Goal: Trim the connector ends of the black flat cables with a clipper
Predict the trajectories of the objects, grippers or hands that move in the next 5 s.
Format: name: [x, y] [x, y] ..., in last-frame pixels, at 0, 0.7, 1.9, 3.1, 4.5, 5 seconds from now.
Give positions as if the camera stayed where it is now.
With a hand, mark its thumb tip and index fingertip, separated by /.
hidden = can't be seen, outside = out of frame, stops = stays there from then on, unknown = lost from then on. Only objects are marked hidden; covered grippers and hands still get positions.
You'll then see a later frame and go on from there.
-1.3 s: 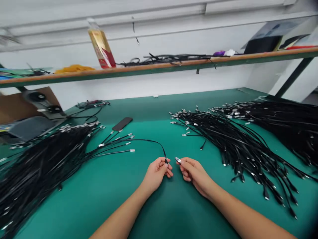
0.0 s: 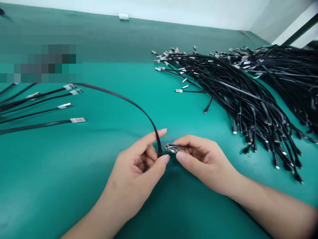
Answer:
black flat USB cable: [114, 94] [111, 96] [81, 116] [60, 218] [5, 200] [96, 150]
metal nail clipper: [172, 149] [173, 151] [173, 155] [174, 159] [186, 176] [186, 189]
left hand: [166, 155]/[167, 132] [167, 156]/[168, 130] [165, 158]/[169, 135] [161, 160]/[167, 150] [173, 180]/[172, 188] [185, 196]/[183, 192]
right hand: [173, 154]/[169, 153] [173, 155]/[169, 158] [175, 163]/[172, 161] [180, 164]/[176, 162] [189, 186]/[174, 176] [184, 197]/[174, 191]

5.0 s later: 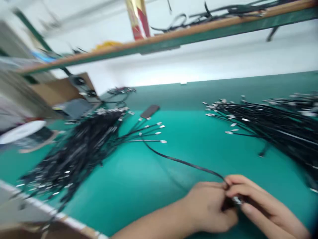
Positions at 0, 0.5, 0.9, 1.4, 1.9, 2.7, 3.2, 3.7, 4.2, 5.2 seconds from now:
black flat USB cable: [171, 159] [204, 135] [197, 121] [197, 122] [198, 125] [198, 126] [198, 126] [198, 126] [198, 126] [202, 127]
metal nail clipper: [238, 200] [240, 179] [241, 164] [235, 164] [225, 174] [225, 174] [224, 173] [224, 172] [224, 172] [227, 171]
left hand: [238, 219]/[235, 215] [239, 205]/[227, 205] [224, 176]/[221, 174] [219, 171]/[217, 167] [219, 172]/[214, 169] [220, 174]/[217, 175] stops

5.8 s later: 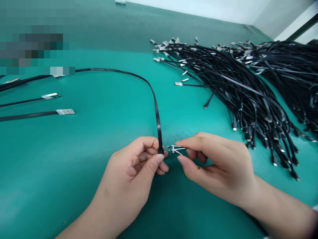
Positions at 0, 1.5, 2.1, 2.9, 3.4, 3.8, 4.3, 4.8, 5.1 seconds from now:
black flat USB cable: [132, 74] [134, 78] [135, 80] [136, 81] [133, 72] [132, 73] [133, 74] [136, 76] [138, 79]
metal nail clipper: [175, 149] [173, 152] [174, 153] [175, 153] [175, 157] [173, 158] [180, 145] [177, 143] [172, 144]
left hand: [160, 153]/[167, 152] [158, 153]/[167, 152] [159, 154]/[168, 152] [160, 154]/[167, 153] [166, 149]/[160, 147] [166, 150]/[160, 149] [165, 150]/[158, 150] stops
right hand: [180, 154]/[177, 153] [177, 161]/[180, 162] [178, 160]/[182, 168] [180, 158]/[180, 162] [180, 162]/[166, 145] [178, 165]/[165, 156] [181, 142]/[173, 149] [178, 147]/[171, 145] [173, 149]/[166, 150]

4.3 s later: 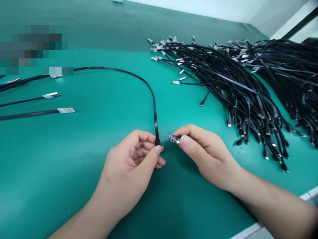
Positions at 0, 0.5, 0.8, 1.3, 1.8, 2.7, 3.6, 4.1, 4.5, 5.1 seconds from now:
black flat USB cable: [132, 74] [134, 76] [136, 78] [135, 78] [135, 79] [137, 80] [140, 83] stops
metal nail clipper: [176, 140] [174, 138] [170, 140] [168, 142] [169, 143] [171, 139] [175, 143] stops
left hand: [163, 145]/[156, 145] [162, 143]/[158, 145] [161, 144]/[158, 145] [163, 145]/[160, 146] [163, 147]/[159, 150] [162, 147]/[159, 150] [159, 151]/[165, 146] stops
right hand: [177, 137]/[171, 144] [175, 142]/[168, 140] [170, 144]/[163, 145] [168, 145]/[164, 152] [168, 145]/[166, 154] [170, 142]/[169, 148] [178, 148]/[175, 142] [177, 148]/[174, 147] stops

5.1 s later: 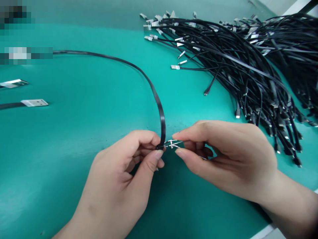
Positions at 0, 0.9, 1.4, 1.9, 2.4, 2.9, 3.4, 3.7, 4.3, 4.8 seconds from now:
black flat USB cable: [128, 62] [129, 65] [131, 67] [131, 69] [132, 69] [132, 69] [131, 68] [131, 68] [130, 69] [120, 54]
metal nail clipper: [174, 143] [175, 145] [176, 145] [176, 146] [176, 147] [176, 147] [176, 147] [177, 147] [176, 153] [185, 143]
left hand: [156, 150]/[163, 145] [157, 152]/[165, 148] [157, 153]/[164, 150] [154, 153]/[165, 150] [155, 151]/[164, 148] [156, 152]/[165, 150] [157, 154]/[165, 152] [155, 153]/[165, 151] [156, 156]/[165, 159] [151, 151]/[159, 156]
right hand: [179, 148]/[176, 148] [178, 150]/[178, 150] [178, 150]/[179, 153] [178, 152]/[181, 154] [180, 152]/[180, 154] [179, 151]/[179, 151] [179, 151]/[183, 158] [178, 152]/[180, 158] [177, 158]/[176, 162] [185, 154]/[181, 151]

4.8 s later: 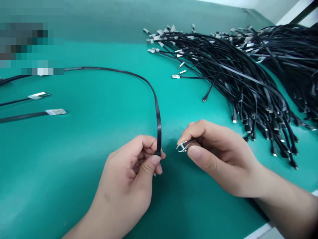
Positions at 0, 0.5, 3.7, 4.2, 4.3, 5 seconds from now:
metal nail clipper: [185, 146] [175, 164] hidden hidden [176, 182] [161, 187]
right hand: [185, 155]/[181, 152] [180, 168]/[163, 158] unknown

